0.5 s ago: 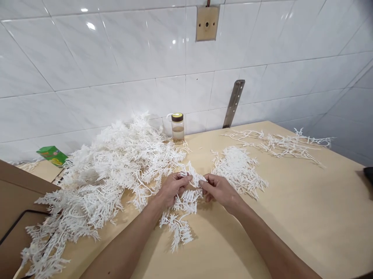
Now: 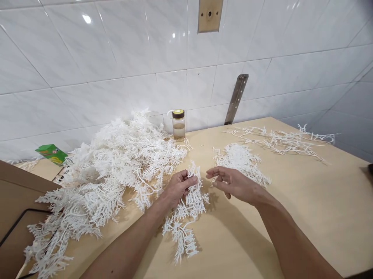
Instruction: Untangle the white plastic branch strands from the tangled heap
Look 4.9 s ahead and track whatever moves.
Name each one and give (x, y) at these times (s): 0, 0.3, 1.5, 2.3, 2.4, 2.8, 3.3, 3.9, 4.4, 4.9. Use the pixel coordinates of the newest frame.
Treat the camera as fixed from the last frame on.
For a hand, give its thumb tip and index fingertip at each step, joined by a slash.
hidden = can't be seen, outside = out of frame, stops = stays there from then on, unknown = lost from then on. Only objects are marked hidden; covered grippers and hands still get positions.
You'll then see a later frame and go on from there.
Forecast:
white plastic branch: (186, 211) (187, 214) (187, 219) (186, 220) (186, 221) (185, 226) stops
left hand: (200, 178)/(192, 182) (202, 180)/(196, 184) (201, 179)/(199, 184) (198, 178)/(195, 185) (197, 178)/(195, 184) (197, 180)/(196, 184) (199, 181)/(200, 186) (200, 182)/(197, 189) stops
right hand: (211, 182)/(207, 177) (201, 172)/(198, 168) (199, 176)/(199, 181) (202, 174)/(201, 179) (205, 170)/(204, 175) (223, 160)/(221, 158) (202, 176)/(200, 181) (208, 172)/(206, 176) (203, 177)/(200, 180) (204, 179)/(202, 184)

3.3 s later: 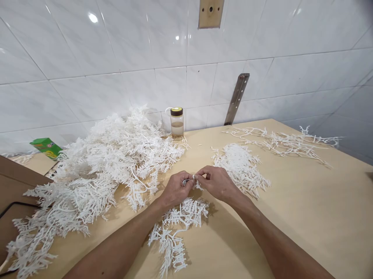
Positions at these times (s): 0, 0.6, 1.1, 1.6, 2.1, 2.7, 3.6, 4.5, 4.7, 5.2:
right hand: (198, 175)/(196, 180) (205, 171)/(202, 175) (199, 176)/(196, 179) (200, 179)/(198, 184) (221, 161)/(219, 159) (198, 178)/(198, 181) (197, 178)/(198, 183) (196, 176)/(194, 180) (196, 177)/(194, 181) (208, 168)/(206, 172)

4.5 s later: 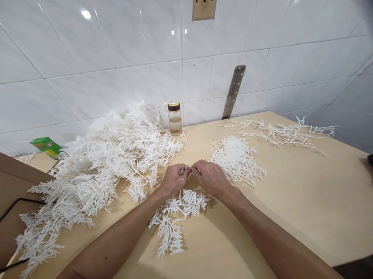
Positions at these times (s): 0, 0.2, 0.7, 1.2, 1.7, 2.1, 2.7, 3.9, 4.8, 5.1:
left hand: (190, 170)/(190, 178) (188, 171)/(189, 178) (190, 170)/(192, 174) (187, 163)/(186, 166) (188, 165)/(187, 167) (187, 161)/(186, 165) (195, 170)/(194, 176) (196, 171)/(195, 175) (193, 169)/(194, 174) (191, 164)/(190, 165)
right hand: (194, 168)/(192, 172) (194, 170)/(193, 174) (206, 161)/(204, 165) (195, 164)/(197, 171) (189, 167)/(190, 171) (188, 174)/(186, 176) (194, 167)/(194, 171) (209, 158)/(209, 156) (202, 162)/(201, 167) (224, 149)/(224, 146)

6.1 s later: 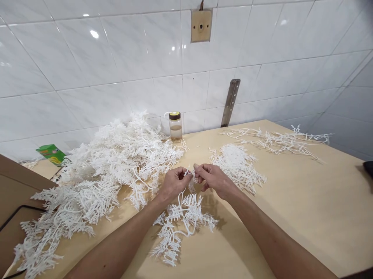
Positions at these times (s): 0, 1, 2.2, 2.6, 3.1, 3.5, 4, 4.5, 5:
right hand: (193, 166)/(197, 176) (193, 172)/(194, 178) (198, 172)/(196, 174) (199, 171)/(198, 175) (199, 172)/(197, 176) (213, 164)/(211, 161) (191, 174)/(194, 178) (197, 174)/(195, 177) (210, 162)/(211, 164)

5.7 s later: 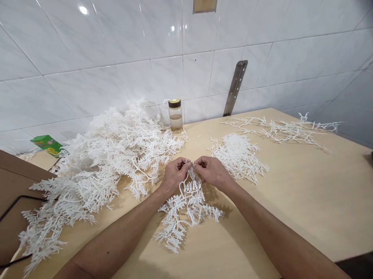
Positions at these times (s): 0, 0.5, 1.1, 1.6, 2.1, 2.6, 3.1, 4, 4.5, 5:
left hand: (193, 163)/(192, 165) (191, 165)/(192, 169) (195, 167)/(192, 172) (191, 164)/(191, 167) (193, 166)/(190, 170) (189, 167)/(187, 173) (191, 164)/(187, 171) (192, 168)/(186, 173) (193, 161)/(187, 169) (194, 163)/(191, 168)
right hand: (193, 166)/(194, 170) (196, 166)/(195, 169) (217, 153)/(214, 153) (195, 167)/(193, 171) (197, 166)/(194, 168) (196, 165)/(195, 170) (194, 165)/(195, 171) (195, 165)/(193, 168) (201, 155)/(201, 159) (196, 164)/(194, 167)

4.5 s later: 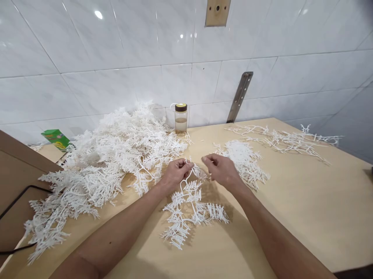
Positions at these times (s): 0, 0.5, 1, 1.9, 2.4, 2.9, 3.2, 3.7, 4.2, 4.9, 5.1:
white plastic branch: (191, 208) (191, 208) (191, 208) (191, 211) (184, 202) (187, 207) (188, 208) (188, 201) (189, 204) (187, 198) (189, 200)
left hand: (197, 163)/(190, 170) (198, 165)/(194, 170) (197, 164)/(190, 170) (197, 165)/(192, 172) (191, 160)/(186, 167) (196, 162)/(191, 170) (194, 163)/(190, 170) (190, 157)/(184, 164) (194, 160)/(191, 166) (190, 157)/(185, 162) (195, 158)/(190, 163)
right hand: (205, 158)/(204, 162) (199, 166)/(197, 169) (200, 165)/(198, 168) (198, 169)/(197, 174) (212, 159)/(211, 160) (196, 166)/(194, 170) (198, 169)/(196, 173) (220, 159)/(218, 161) (197, 167)/(195, 172) (218, 157)/(220, 158) (203, 160)/(206, 163)

